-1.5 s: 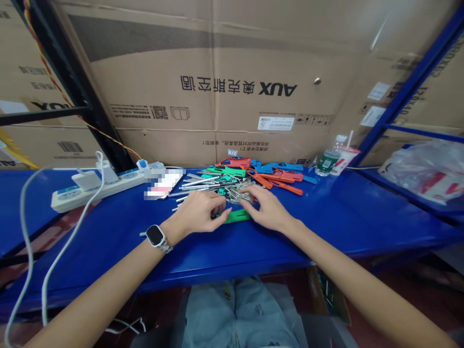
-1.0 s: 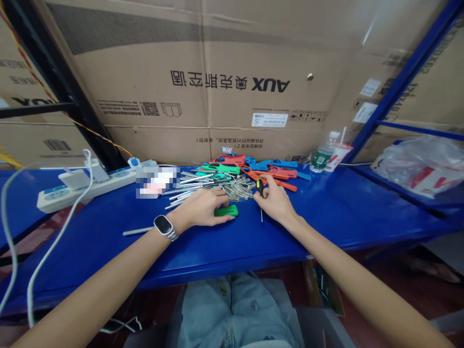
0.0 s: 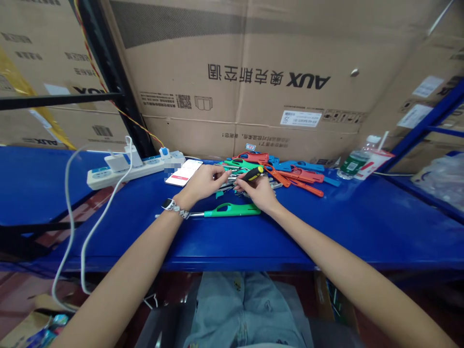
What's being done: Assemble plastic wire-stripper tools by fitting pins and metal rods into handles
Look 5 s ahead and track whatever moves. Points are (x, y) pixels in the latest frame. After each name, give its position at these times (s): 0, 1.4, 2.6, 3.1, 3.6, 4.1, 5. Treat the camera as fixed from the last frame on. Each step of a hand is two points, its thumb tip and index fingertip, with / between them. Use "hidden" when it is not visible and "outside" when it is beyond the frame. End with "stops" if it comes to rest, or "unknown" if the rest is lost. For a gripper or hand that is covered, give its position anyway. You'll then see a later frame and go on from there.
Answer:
green plastic tool with long metal rod: (228, 211) (228, 211) (239, 204) stops
black and yellow screwdriver: (244, 180) (265, 171) (266, 177) (262, 179) (260, 180) (257, 174) (258, 176)
left hand: (231, 172)/(222, 185) (238, 190)/(242, 183) (248, 211)/(242, 205) (248, 211)/(242, 205) (251, 208)/(243, 199) (267, 164)/(266, 159) (276, 155)/(267, 157)
right hand: (234, 180)/(237, 179) (256, 165)/(256, 172) (258, 173)/(260, 177) (251, 178)/(253, 178) (246, 179)/(256, 180) (249, 178)/(248, 177) (244, 179)/(253, 178)

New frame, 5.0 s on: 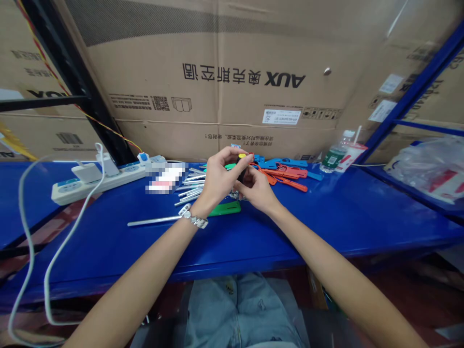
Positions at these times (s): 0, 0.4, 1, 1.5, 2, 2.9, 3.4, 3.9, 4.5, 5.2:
green plastic tool with long metal rod: (219, 210) (219, 210) (219, 210) (219, 210) (219, 210) (223, 207) (225, 209) (224, 210) (239, 154) (235, 148)
black and yellow screwdriver: (241, 178) (242, 178) (240, 177) (240, 177) (239, 176) (240, 181) (254, 174) (271, 201) (279, 202) (279, 202)
left hand: (256, 155)/(248, 158) (260, 157)/(247, 158) (252, 155)/(254, 161) (253, 156)/(258, 163) (246, 152)/(255, 160) (237, 212)/(237, 204) (240, 212)/(237, 205) (229, 215)/(223, 208) (226, 159)/(231, 154) (225, 151)/(228, 154)
right hand: (227, 181)/(237, 179) (228, 185)/(245, 181) (231, 184)/(233, 180) (233, 182)/(235, 185) (230, 186)/(234, 186) (227, 185)/(245, 183) (248, 174)/(254, 183) (263, 195)/(274, 199) (249, 160)/(249, 156) (239, 162)/(238, 159)

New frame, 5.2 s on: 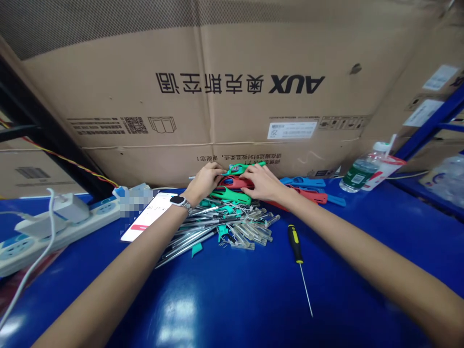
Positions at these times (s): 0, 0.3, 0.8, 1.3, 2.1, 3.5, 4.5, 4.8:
green plastic tool with long metal rod: (236, 170) (232, 171) (214, 198) stops
red plastic handle shell: (236, 183) (236, 183) (231, 180) (233, 174) (228, 291) (228, 286) stops
left hand: (223, 174)/(228, 175) (224, 177)/(226, 174) (224, 185)/(222, 176) (219, 178)/(214, 184) (208, 296)/(210, 289) (225, 287)/(222, 265) (218, 222)/(220, 219) (223, 222)/(229, 214)
right hand: (241, 188)/(240, 182) (241, 186)/(241, 181) (240, 184)/(236, 179) (243, 180)/(236, 172) (242, 259)/(227, 243) (233, 199)/(238, 194) (232, 215)/(232, 214) (231, 231)/(229, 210)

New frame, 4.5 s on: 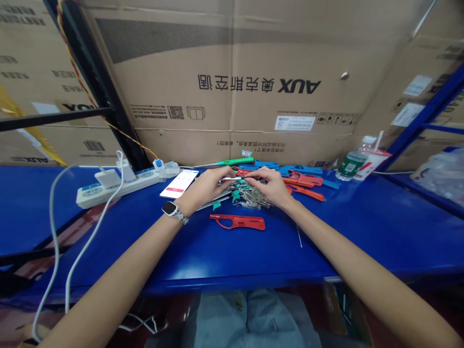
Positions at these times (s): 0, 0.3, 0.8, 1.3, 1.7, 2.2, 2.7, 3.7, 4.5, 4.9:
silver metal tube: (226, 180) (230, 176) (227, 192) (226, 191) (220, 188) (220, 189) (219, 193) (222, 195) (225, 192) (226, 194)
left hand: (235, 181)/(236, 180) (240, 177)/(243, 175) (240, 193)/(240, 189) (238, 192)/(239, 189) (230, 187)/(231, 187) (230, 188)/(232, 187) (235, 193)/(232, 202) (237, 199)/(237, 198) (238, 195)/(237, 196) (239, 195)/(239, 197)
right hand: (245, 179)/(244, 179) (245, 185)/(243, 173) (246, 190)/(242, 189) (244, 194)/(239, 186) (252, 200)/(251, 194) (252, 187)/(254, 193) (249, 188)/(249, 197) (246, 191)/(250, 200) (242, 198)/(243, 196) (242, 198)/(241, 195)

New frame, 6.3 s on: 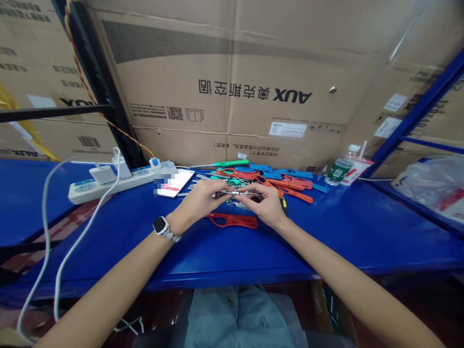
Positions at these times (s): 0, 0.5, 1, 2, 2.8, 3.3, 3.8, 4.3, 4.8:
clear plastic insert with thin wire: (252, 196) (252, 199) (251, 199) (257, 215) (255, 221) (256, 222) (256, 222) (263, 224) (254, 216)
left hand: (236, 193)/(232, 196) (234, 194)/(233, 195) (233, 198)/(232, 201) (229, 190)/(218, 200) (234, 191)/(222, 204) (234, 192)/(221, 205) (235, 194)/(222, 205) (237, 205)/(235, 201) (228, 198)/(228, 203)
right hand: (236, 198)/(236, 193) (238, 199)/(236, 197) (235, 198)/(236, 200) (239, 194)/(236, 197) (240, 200)/(237, 203) (240, 200)/(241, 203) (239, 201)/(240, 204) (237, 198)/(241, 194) (244, 200)/(243, 191)

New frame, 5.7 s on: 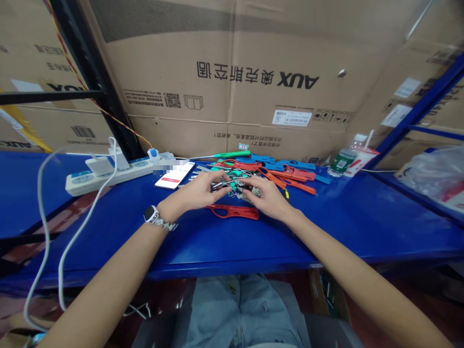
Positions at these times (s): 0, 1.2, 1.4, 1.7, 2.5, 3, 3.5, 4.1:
silver metal tube: (217, 183) (225, 195) (225, 193) (216, 182) (211, 186) (213, 196) (213, 200) (217, 196)
clear plastic insert with thin wire: (254, 192) (252, 200) (251, 200) (255, 193) (255, 195) (252, 194) (249, 210) (250, 204)
left hand: (232, 189)/(228, 188) (236, 200)/(232, 201) (236, 196)/(232, 200) (231, 185)/(223, 195) (223, 182)/(216, 192) (219, 193)/(214, 200) (217, 199)/(213, 205) (229, 201)/(229, 205)
right hand: (244, 190)/(235, 182) (234, 192)/(238, 196) (235, 190)/(238, 192) (239, 197)/(239, 185) (244, 199)/(246, 199) (241, 195)/(237, 193) (237, 215)/(237, 212) (244, 209)/(238, 200)

